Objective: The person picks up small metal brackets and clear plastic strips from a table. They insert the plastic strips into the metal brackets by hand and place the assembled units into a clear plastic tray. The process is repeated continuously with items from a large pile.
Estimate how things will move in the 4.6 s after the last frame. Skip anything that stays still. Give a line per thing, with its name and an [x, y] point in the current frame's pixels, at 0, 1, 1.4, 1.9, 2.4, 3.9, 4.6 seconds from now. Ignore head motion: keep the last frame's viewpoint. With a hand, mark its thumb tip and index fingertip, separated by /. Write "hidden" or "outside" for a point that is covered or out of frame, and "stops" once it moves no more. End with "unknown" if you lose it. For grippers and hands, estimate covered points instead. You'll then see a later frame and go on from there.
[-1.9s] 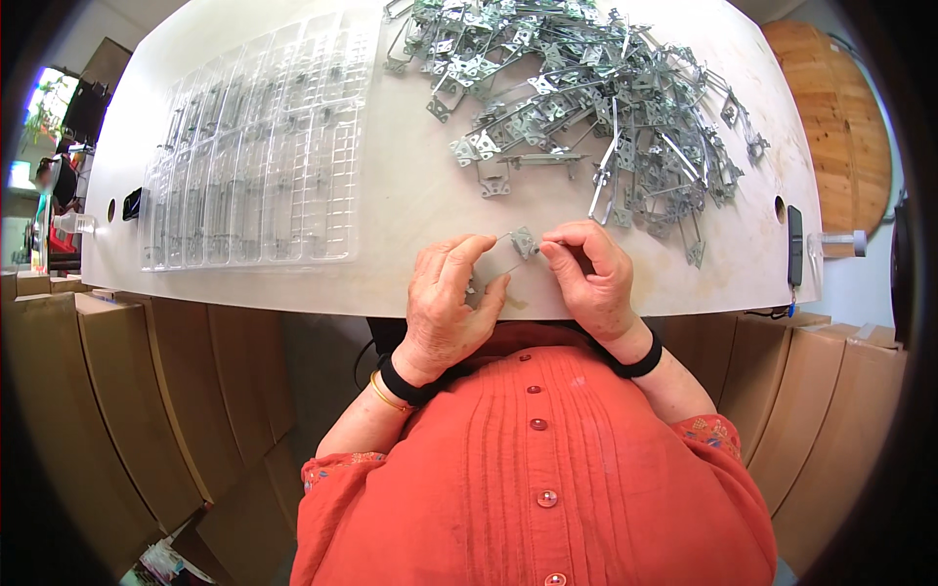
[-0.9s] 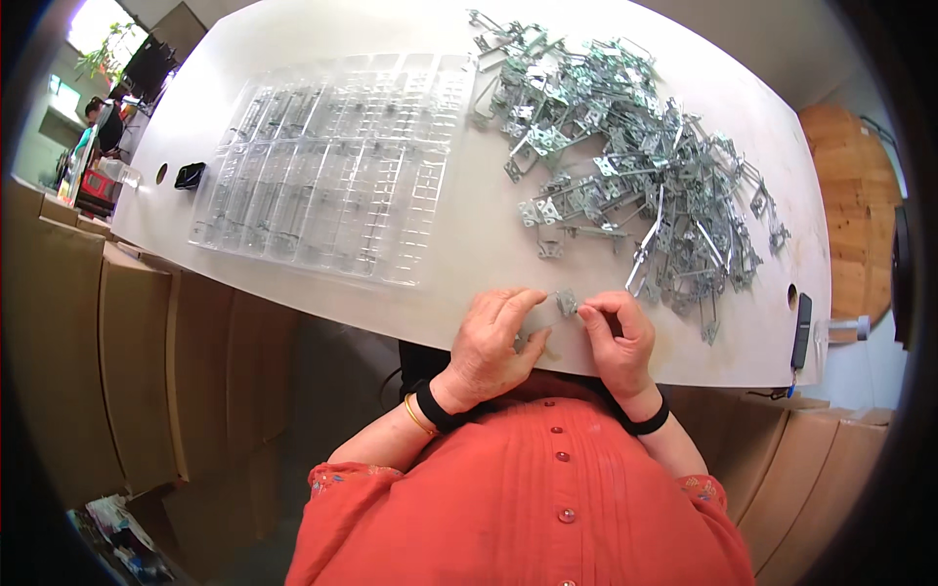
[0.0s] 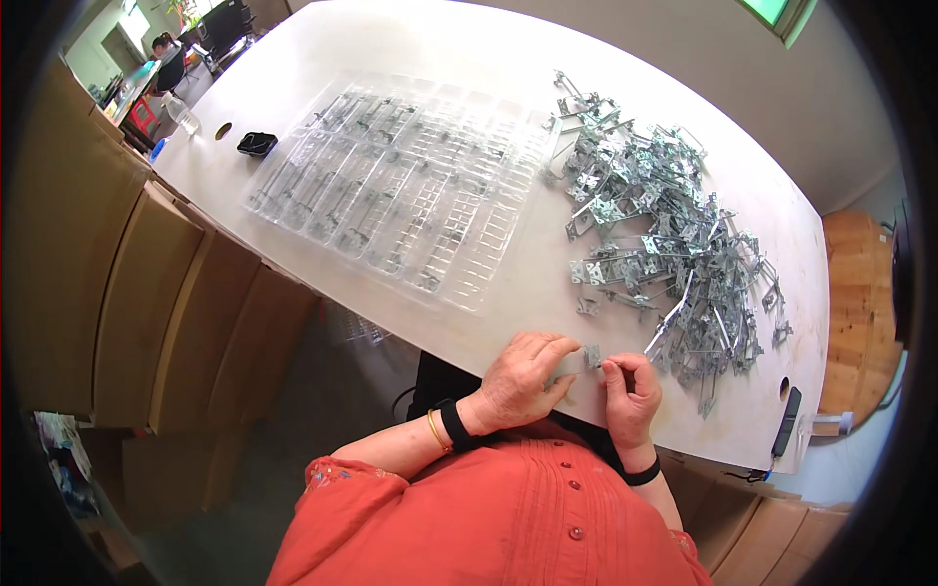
metal wire bracket with end plates: [573, 365] [574, 345] [567, 339] [556, 343] [553, 343] hidden hidden
left hand: [569, 376]/[577, 343] [568, 350]/[567, 339] [564, 349]/[562, 334] [532, 366]/[543, 336] [529, 350]/[526, 338] [406, 155]/[398, 164] [414, 119]/[410, 115]

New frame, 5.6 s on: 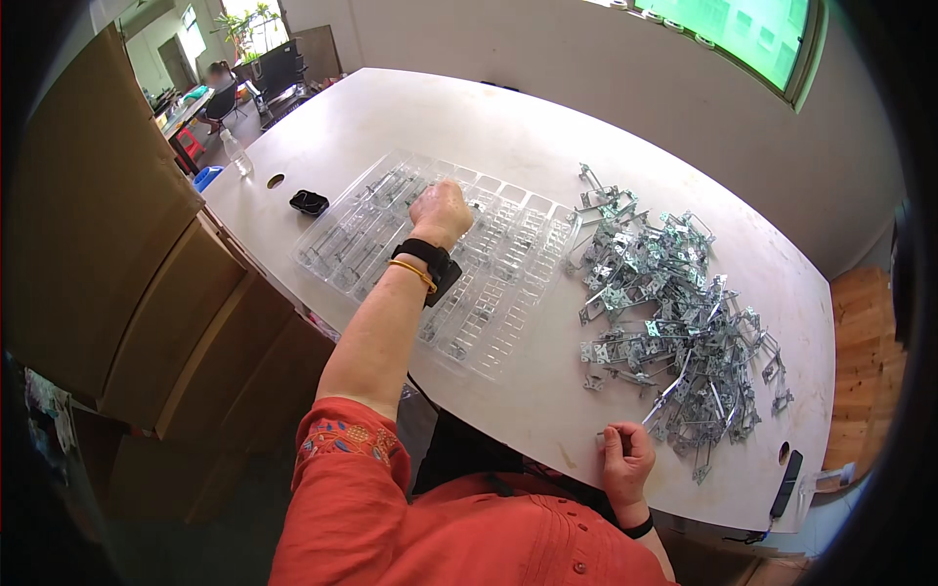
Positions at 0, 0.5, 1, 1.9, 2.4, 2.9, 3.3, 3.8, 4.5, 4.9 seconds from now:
left hand: [456, 211]/[451, 207] [455, 217]/[450, 212] [454, 218]/[451, 214] [464, 212]/[457, 216] [583, 394]/[562, 398] [561, 410]/[550, 412] [557, 408]/[549, 410] stops

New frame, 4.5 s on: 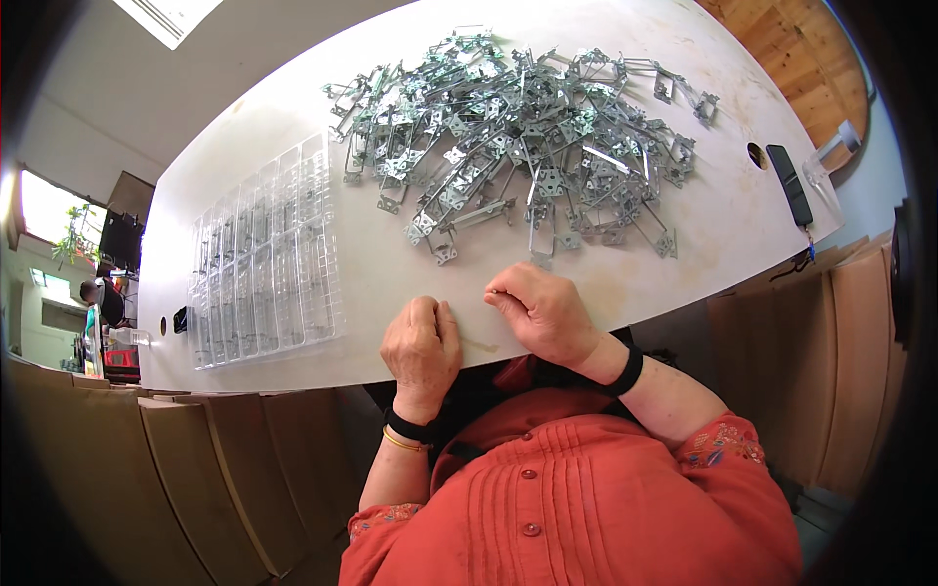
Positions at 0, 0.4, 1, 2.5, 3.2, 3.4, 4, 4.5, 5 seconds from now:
metal wire bracket with end plates: [479, 215] [479, 215] [479, 215] [448, 285] [470, 286] [476, 285] [487, 290] [489, 298] [486, 299]
small thin pin: [487, 294] [491, 298] [513, 304] [532, 300] [527, 297] [533, 296] [540, 294] [529, 300] [523, 306]
left hand: [441, 304]/[435, 314] [441, 305]/[434, 311] [486, 259]/[469, 213] [487, 322]/[478, 302] [504, 325]/[474, 301] [499, 322]/[478, 309] [490, 331]/[478, 313] [490, 325]/[470, 303] [487, 327]/[460, 296]
right hand: [491, 295]/[497, 291] [495, 300]/[502, 296] [514, 313]/[520, 306] [537, 296]/[540, 292] [533, 291]/[535, 290] [540, 291]/[542, 290] [548, 292]/[545, 288] [539, 300]/[531, 293] [533, 309]/[521, 301]

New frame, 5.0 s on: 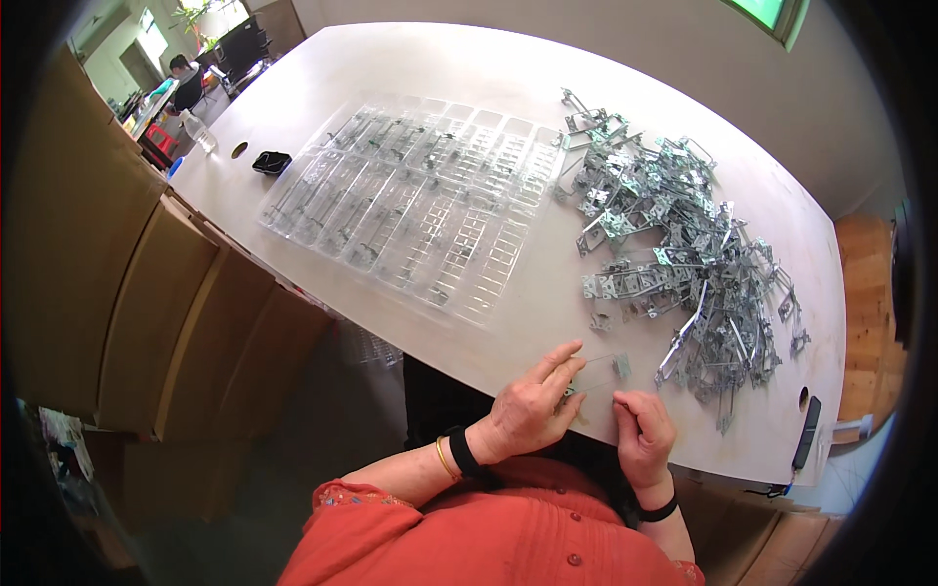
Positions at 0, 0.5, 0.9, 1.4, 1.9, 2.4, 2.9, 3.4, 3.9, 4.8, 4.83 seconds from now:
small thin pin: [616, 400] [620, 396] [630, 377] stops
left hand: [578, 397]/[582, 361] [568, 392]/[581, 361] [561, 399]/[580, 368] [560, 401]/[581, 372] [559, 401]/[580, 372] [560, 402]/[580, 372] [560, 401]/[580, 371] [559, 400]/[579, 371] [557, 392]/[574, 363] stops
right hand: [619, 407]/[620, 397] [627, 400]/[634, 387] [636, 380]/[641, 368] [632, 380]/[639, 368] [631, 380]/[638, 369] [629, 380]/[636, 372] [628, 379]/[634, 372] [629, 379]/[635, 370] [634, 382]/[637, 375] stops

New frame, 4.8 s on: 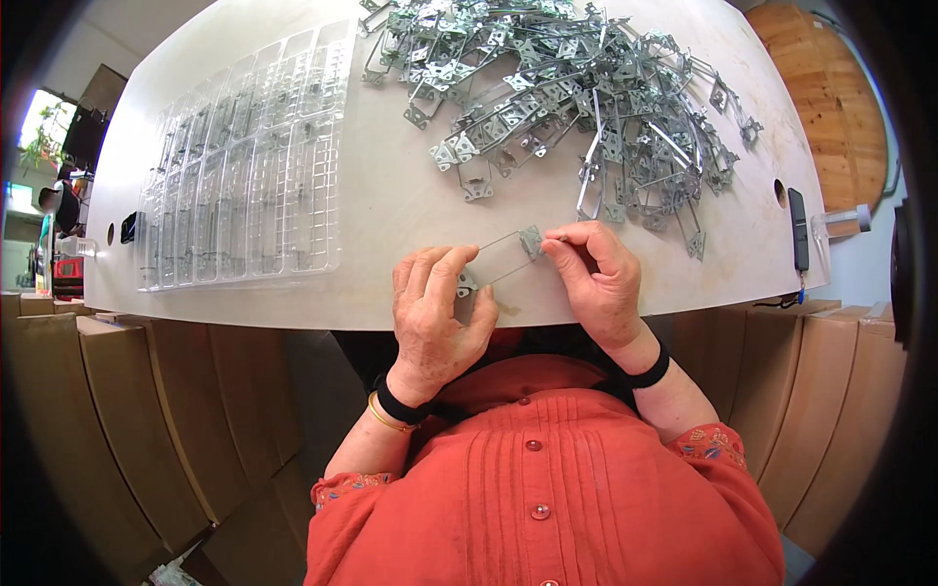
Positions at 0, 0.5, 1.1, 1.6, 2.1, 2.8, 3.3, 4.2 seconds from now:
left hand: [474, 289]/[471, 251] [474, 289]/[471, 251] [474, 289]/[475, 249] [467, 279]/[470, 233] [458, 271]/[458, 226] outside outside outside/[586, 584]
right hand: [550, 245]/[554, 236] [547, 245]/[555, 238] [554, 241]/[557, 235] [545, 246]/[548, 240] [539, 246]/[544, 242] [530, 250]/[536, 244] [538, 247]/[548, 242] [541, 244]/[548, 240]

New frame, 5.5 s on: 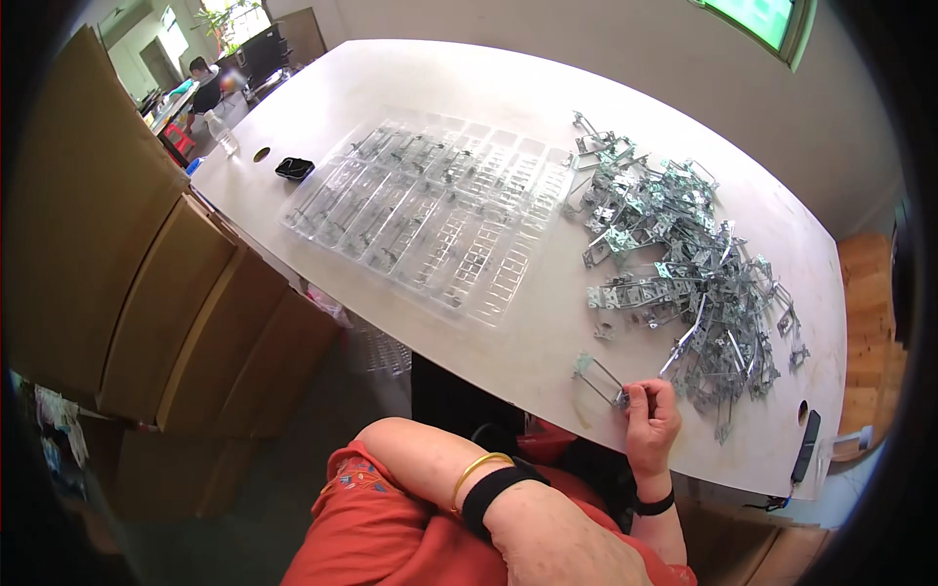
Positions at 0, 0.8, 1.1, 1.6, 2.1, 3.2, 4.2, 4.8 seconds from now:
metal wire bracket with end plates: [601, 382] [592, 381] [583, 386] [588, 386] [590, 380] [604, 405] stops
small thin pin: hidden hidden [613, 402] [609, 400] [610, 391] [626, 387] stops
left hand: outside [577, 371]/[569, 348] [579, 360]/[580, 332] [575, 374]/[581, 352] [592, 390]/[589, 354] [580, 417]/[607, 385] stops
right hand: [635, 389]/[634, 391] [621, 391]/[623, 389] [603, 405]/[609, 403] [601, 404]/[607, 398] [611, 398]/[616, 388] [629, 390]/[635, 381] stops

